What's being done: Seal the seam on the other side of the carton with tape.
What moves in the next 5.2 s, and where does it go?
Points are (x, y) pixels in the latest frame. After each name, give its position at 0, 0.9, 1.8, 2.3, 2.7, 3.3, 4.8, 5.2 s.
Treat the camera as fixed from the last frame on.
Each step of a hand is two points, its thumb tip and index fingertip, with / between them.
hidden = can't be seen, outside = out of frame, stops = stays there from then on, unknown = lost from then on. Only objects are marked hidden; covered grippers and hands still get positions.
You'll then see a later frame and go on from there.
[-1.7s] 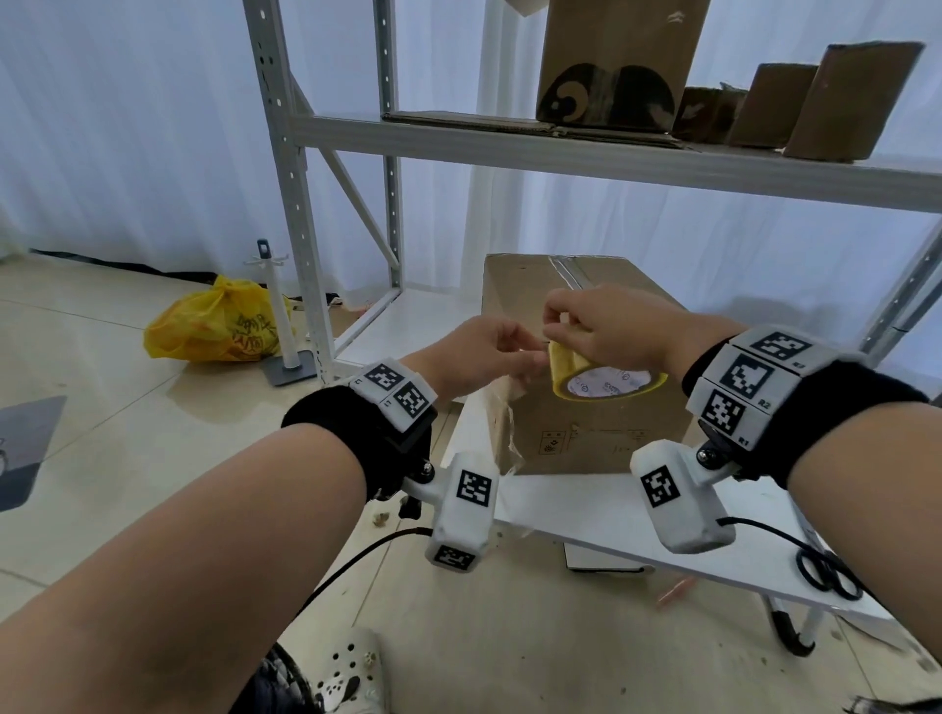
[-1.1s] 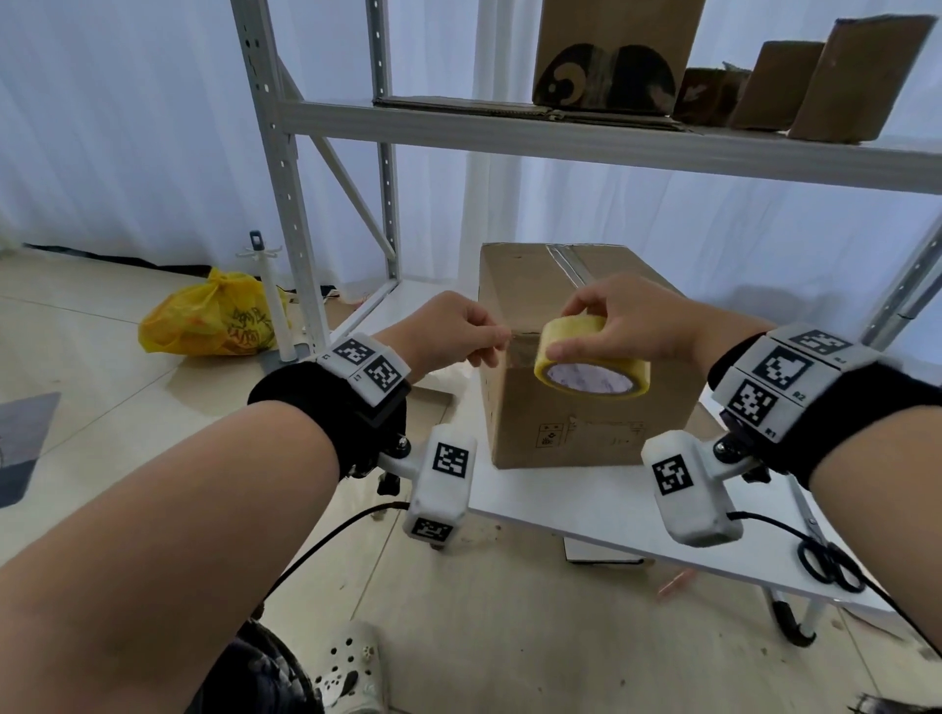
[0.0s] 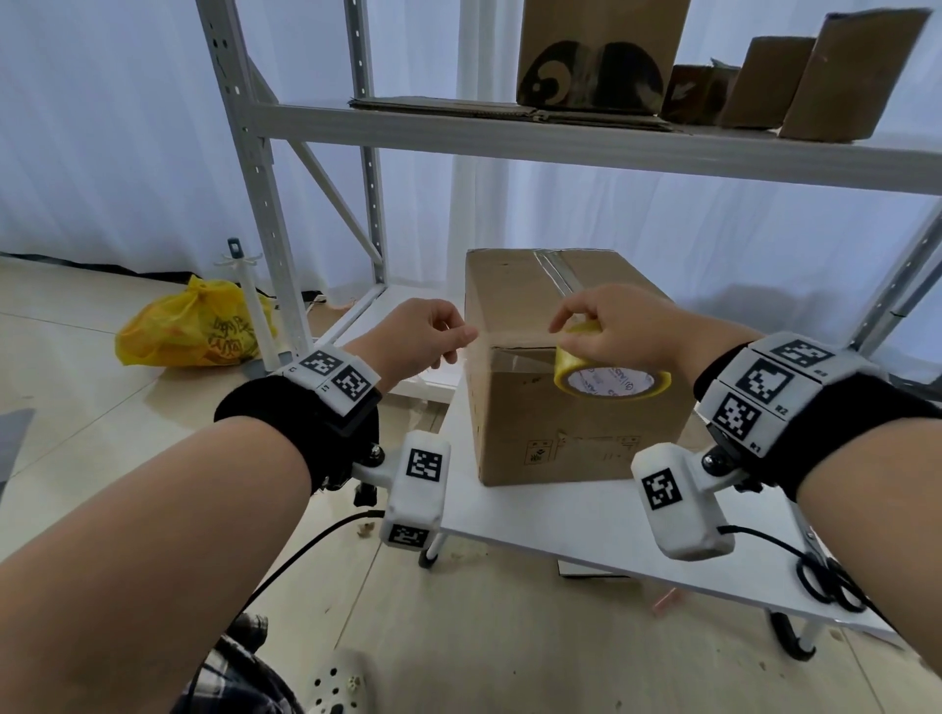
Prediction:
yellowish roll of clear packing tape: (611, 368) (582, 382) (566, 379) (560, 408) (602, 387) (607, 400) (600, 443) (617, 446)
left hand: (477, 328)/(466, 344) (472, 303)/(445, 315) (466, 361)/(435, 282) (521, 355)/(495, 370) (498, 329)/(483, 347) (451, 312)/(438, 331) (576, 391)/(534, 369) (557, 398)/(529, 367)
right hand: (553, 334)/(548, 334) (550, 340)/(544, 336) (546, 362)/(539, 360) (510, 378)/(504, 361) (532, 380)/(556, 342) (553, 376)/(560, 363) (574, 411)/(567, 401) (582, 416)/(577, 407)

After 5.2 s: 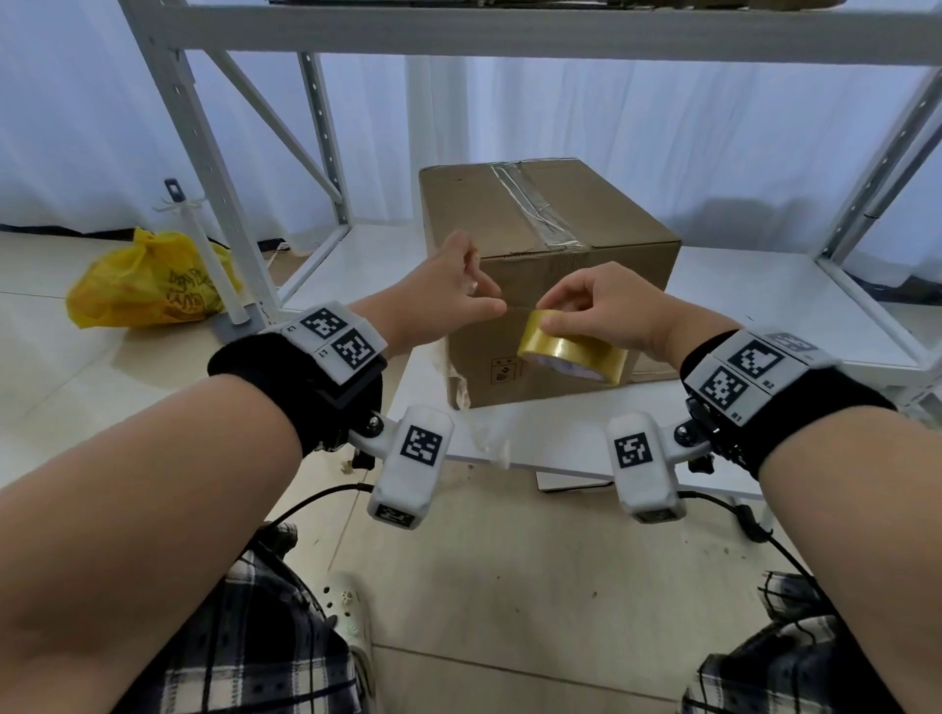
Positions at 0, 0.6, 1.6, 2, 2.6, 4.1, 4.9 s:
yellowish roll of clear packing tape: (573, 349) (560, 361) (570, 326) (587, 326) (561, 332) (563, 324) (562, 322)
left hand: (508, 303)/(478, 274) (507, 277)/(472, 270) (514, 262)/(527, 275) (508, 263)/(504, 276) (541, 259)/(516, 299) (524, 238)/(505, 246) (496, 276)/(489, 285)
right hand: (537, 321)/(532, 314) (511, 320)/(520, 310) (514, 293)/(514, 294) (534, 297)/(535, 302) (507, 297)/(524, 278) (551, 207)/(552, 267) (522, 293)/(522, 281)

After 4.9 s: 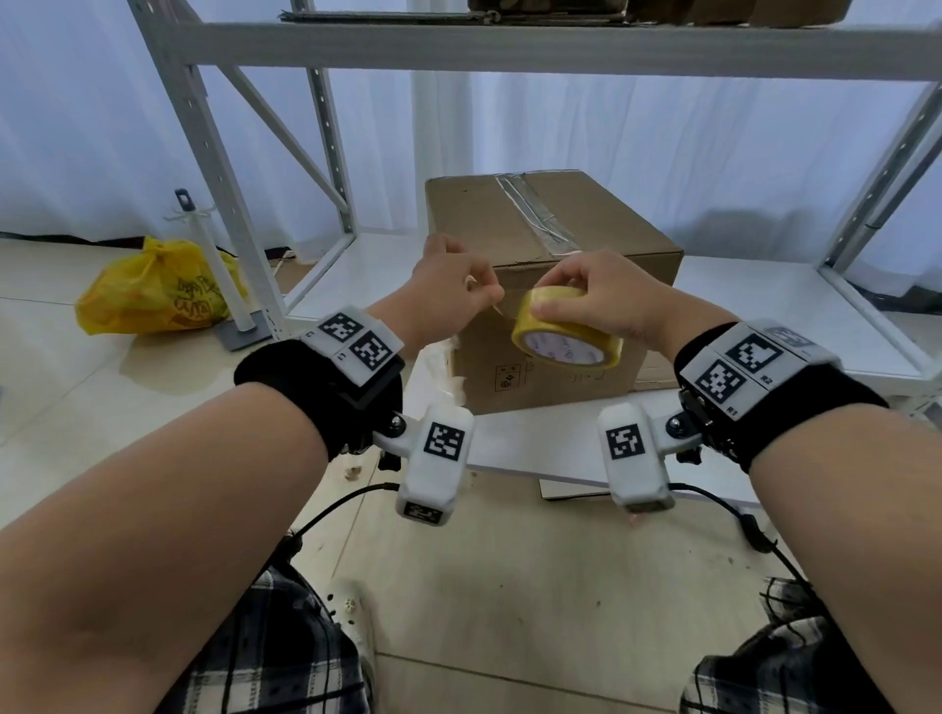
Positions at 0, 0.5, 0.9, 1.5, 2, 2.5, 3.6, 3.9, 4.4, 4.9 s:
yellowish roll of clear packing tape: (567, 331) (560, 335) (574, 343) (537, 300) (564, 277) (550, 273) (537, 272) (536, 270) (524, 278) (522, 286)
left hand: (501, 286)/(494, 295) (507, 279)/(464, 284) (497, 273)/(465, 263) (444, 260)/(429, 271) (425, 226)/(415, 240) (443, 239)/(408, 253) (442, 244)/(405, 270) (444, 246)/(407, 271) (437, 276)/(432, 319) (447, 286)/(440, 322)
right hand: (527, 303)/(527, 291) (522, 245)/(529, 278) (519, 256)/(571, 311) (497, 207)/(504, 219) (487, 233)/(542, 244) (488, 225)/(491, 227) (482, 251)/(523, 234) (488, 253)/(526, 236) (504, 253)/(527, 240) (493, 254)/(516, 252)

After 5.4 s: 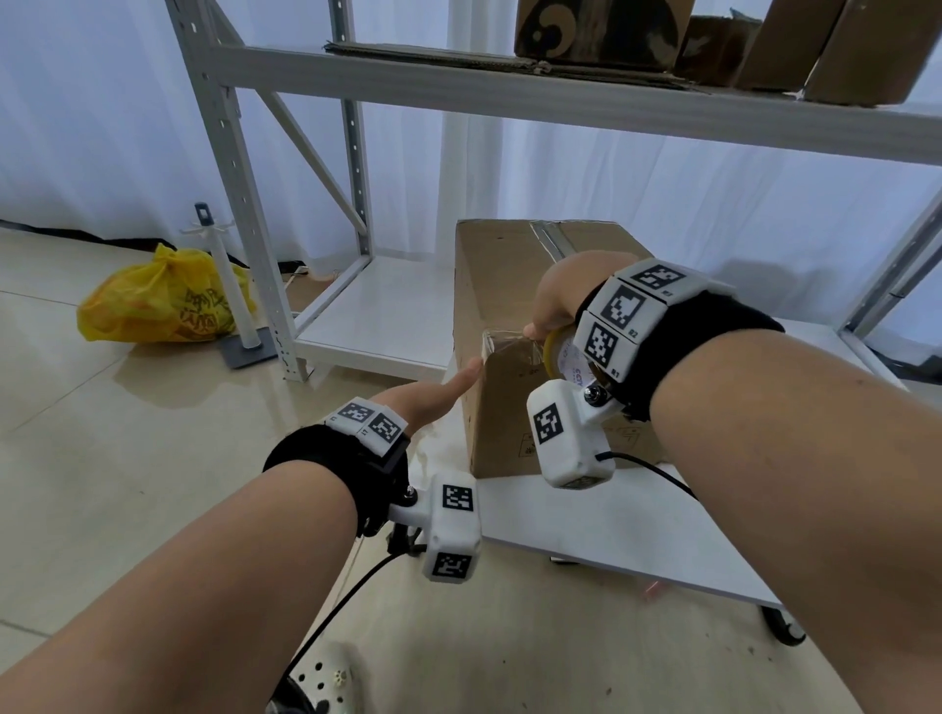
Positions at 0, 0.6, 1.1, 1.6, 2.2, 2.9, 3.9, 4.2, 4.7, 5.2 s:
yellowish roll of clear packing tape: (565, 353) (571, 359) (601, 364) (613, 348) (616, 350) (639, 329) (660, 297) (647, 261) (657, 275) (647, 271)
left hand: (481, 360)/(434, 398) (474, 309)/(488, 287) (476, 350)/(506, 315) (498, 340)/(512, 319) (515, 341)/(512, 329) (510, 335)/(506, 325) (508, 335)/(506, 306) (504, 337)/(500, 309) (507, 338)/(508, 310) (513, 341)/(531, 309)
right hand: (535, 326)/(569, 322) (539, 326)/(571, 329) (542, 300)/(581, 307) (547, 287)/(584, 288) (552, 281)/(576, 281) (581, 257)/(624, 255) (602, 277)/(723, 257) (594, 285)/(692, 214) (598, 312)/(731, 239) (601, 308)/(713, 216)

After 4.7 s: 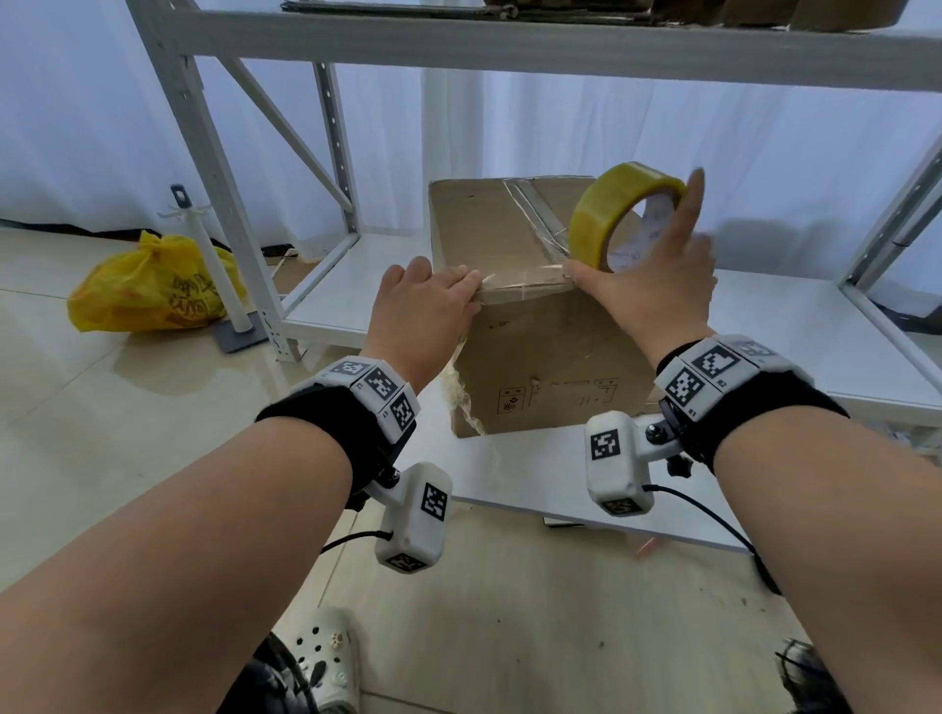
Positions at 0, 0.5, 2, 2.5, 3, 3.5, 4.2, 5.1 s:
yellowish roll of clear packing tape: (626, 221) (614, 217) (628, 205) (640, 232) (637, 214) (673, 232) (674, 231) (657, 231)
left hand: (474, 295)/(476, 267) (481, 298)/(499, 265) (516, 307)/(531, 257) (549, 321)/(553, 270) (537, 292)/(554, 256) (542, 298)/(559, 266) (513, 315)/(501, 277) (575, 327)/(577, 270)
right hand: (566, 263)/(701, 177) (569, 259)/(681, 152) (577, 252)/(676, 168) (590, 276)/(679, 181) (580, 248)/(679, 182) (616, 273)/(715, 185) (618, 265)/(726, 192) (601, 242)/(706, 194)

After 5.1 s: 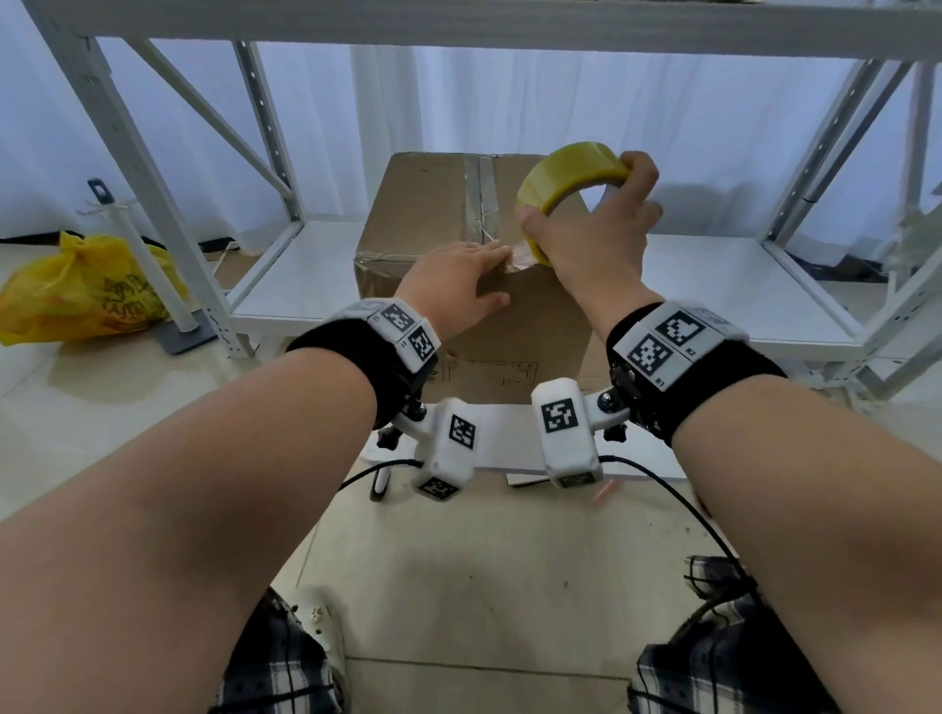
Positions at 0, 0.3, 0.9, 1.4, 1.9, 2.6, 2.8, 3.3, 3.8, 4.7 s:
yellowish roll of clear packing tape: (573, 196) (625, 199) (622, 198) (621, 197) (627, 204) (652, 207) (651, 206) (653, 211) (653, 214) (688, 232)
left hand: (509, 292)/(508, 238) (508, 293)/(510, 240) (540, 303)/(541, 248) (540, 295)/(544, 247) (538, 281)/(534, 239) (574, 298)/(561, 255) (574, 302)/(563, 249) (534, 288)/(522, 245) (569, 296)/(575, 246) (606, 300)/(605, 253)
right hand: (523, 209)/(613, 159) (577, 242)/(663, 167) (576, 232)/(660, 168) (572, 226)/(660, 169) (577, 201)/(670, 170) (603, 223)/(694, 174) (601, 222)/(693, 172) (599, 226)/(692, 177) (606, 215)/(696, 184) (637, 247)/(726, 198)

